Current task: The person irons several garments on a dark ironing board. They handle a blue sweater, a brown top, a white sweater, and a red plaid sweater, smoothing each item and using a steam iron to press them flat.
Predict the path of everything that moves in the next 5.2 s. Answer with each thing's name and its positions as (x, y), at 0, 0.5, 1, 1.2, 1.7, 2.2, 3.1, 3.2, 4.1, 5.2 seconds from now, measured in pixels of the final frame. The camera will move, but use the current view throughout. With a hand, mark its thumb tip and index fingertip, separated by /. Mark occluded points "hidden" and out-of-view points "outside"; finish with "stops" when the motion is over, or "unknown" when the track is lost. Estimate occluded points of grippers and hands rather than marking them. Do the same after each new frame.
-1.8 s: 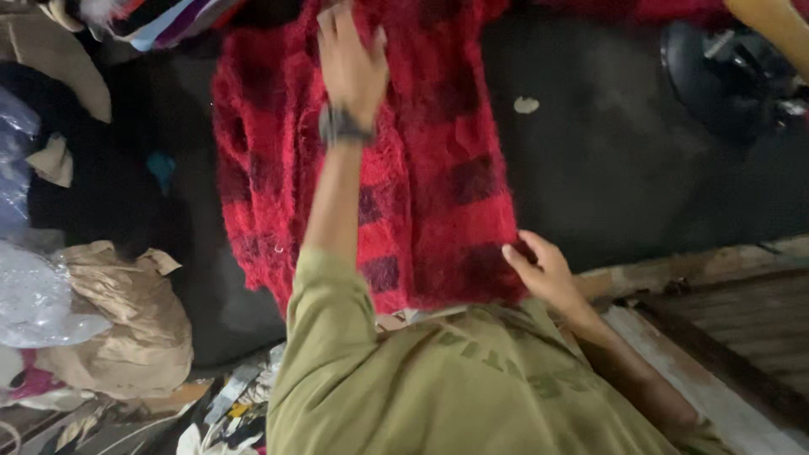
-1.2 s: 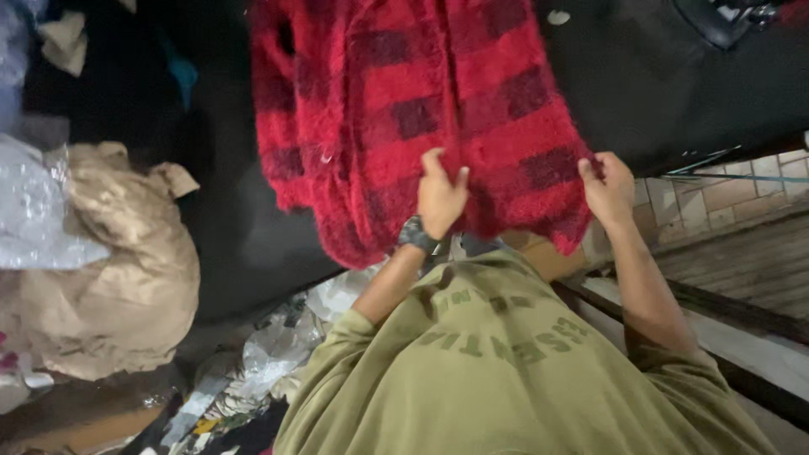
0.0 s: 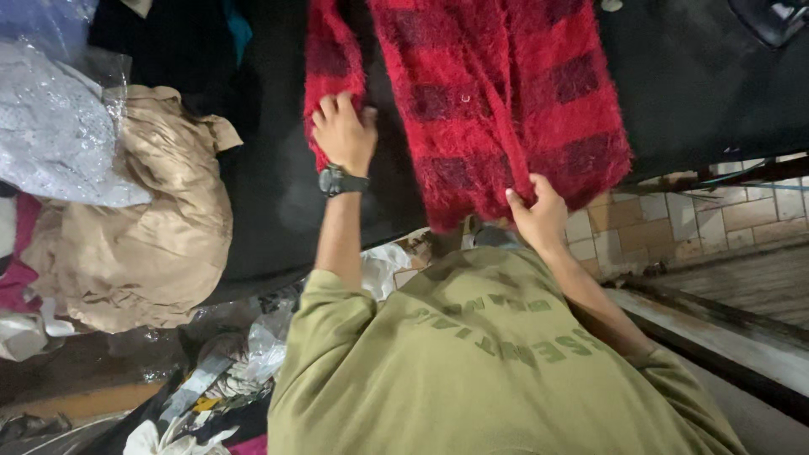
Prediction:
red plaid fuzzy sweater: (499, 70) (499, 79) (490, 96) (490, 80) (492, 86) (494, 87) (489, 80) stops
left hand: (366, 107)/(345, 90) (438, 164)/(424, 167) (438, 233)/(425, 227) (433, 204)/(415, 212) (419, 39)/(412, 37) outside outside outside (500, 118)/(493, 98) (482, 55)/(465, 19)
right hand: (511, 190)/(526, 176) (576, 158)/(588, 156) (608, 199)/(617, 197) (599, 193)/(613, 186) (486, 36)/outside (490, 68)/(477, 13) (477, 29)/(471, 12) (504, 46)/(499, 27) (499, 144)/(495, 114) (508, 215)/(511, 205)

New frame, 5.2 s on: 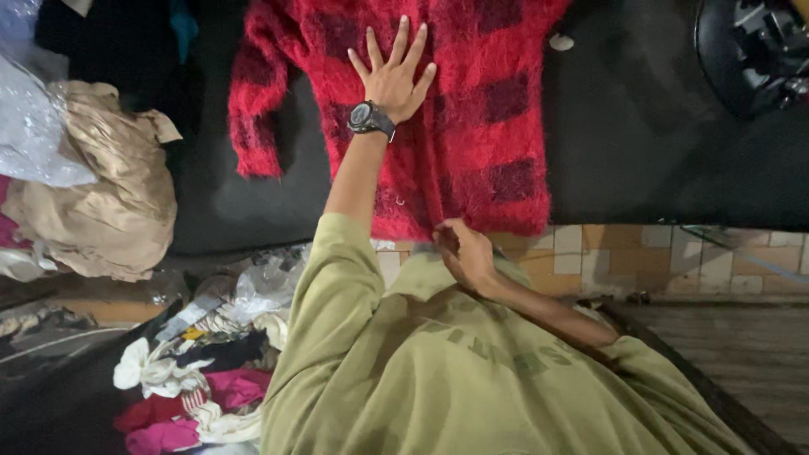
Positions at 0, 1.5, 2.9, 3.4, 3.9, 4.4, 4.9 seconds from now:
red plaid fuzzy sweater: (436, 95) (458, 110) (455, 108) (448, 100) (447, 105) (437, 114) (448, 108)
steam iron with wooden handle: (756, 53) (482, 13) outside outside outside outside (409, 43)
left hand: (433, 69)/(420, 28) (468, 38)/outside outside outside (401, 20)/outside outside outside
right hand: (436, 237)/(442, 227) outside outside outside outside outside (411, 31)/(432, 7)

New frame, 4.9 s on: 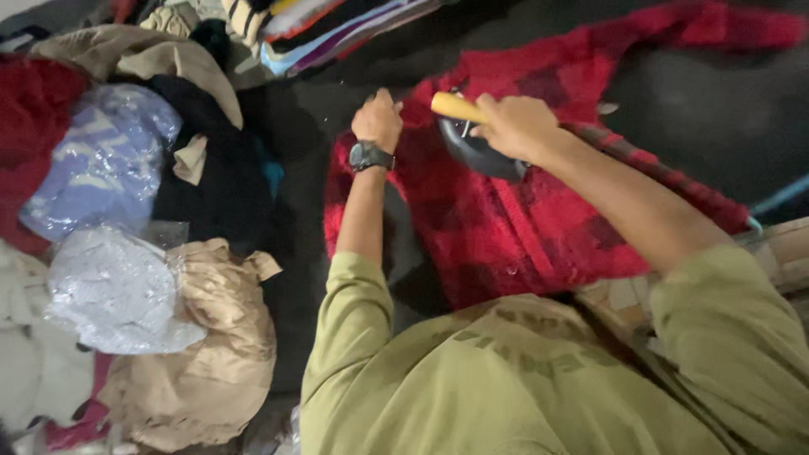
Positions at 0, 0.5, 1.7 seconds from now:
steam iron with wooden handle: (484, 139) (423, 120) (498, 225)
left hand: (406, 102)/(390, 104) (356, 159)/(329, 162) (446, 309)/(420, 299)
right hand: (474, 130)/(487, 109) (420, 109)/(422, 93) (514, 210)/(496, 206)

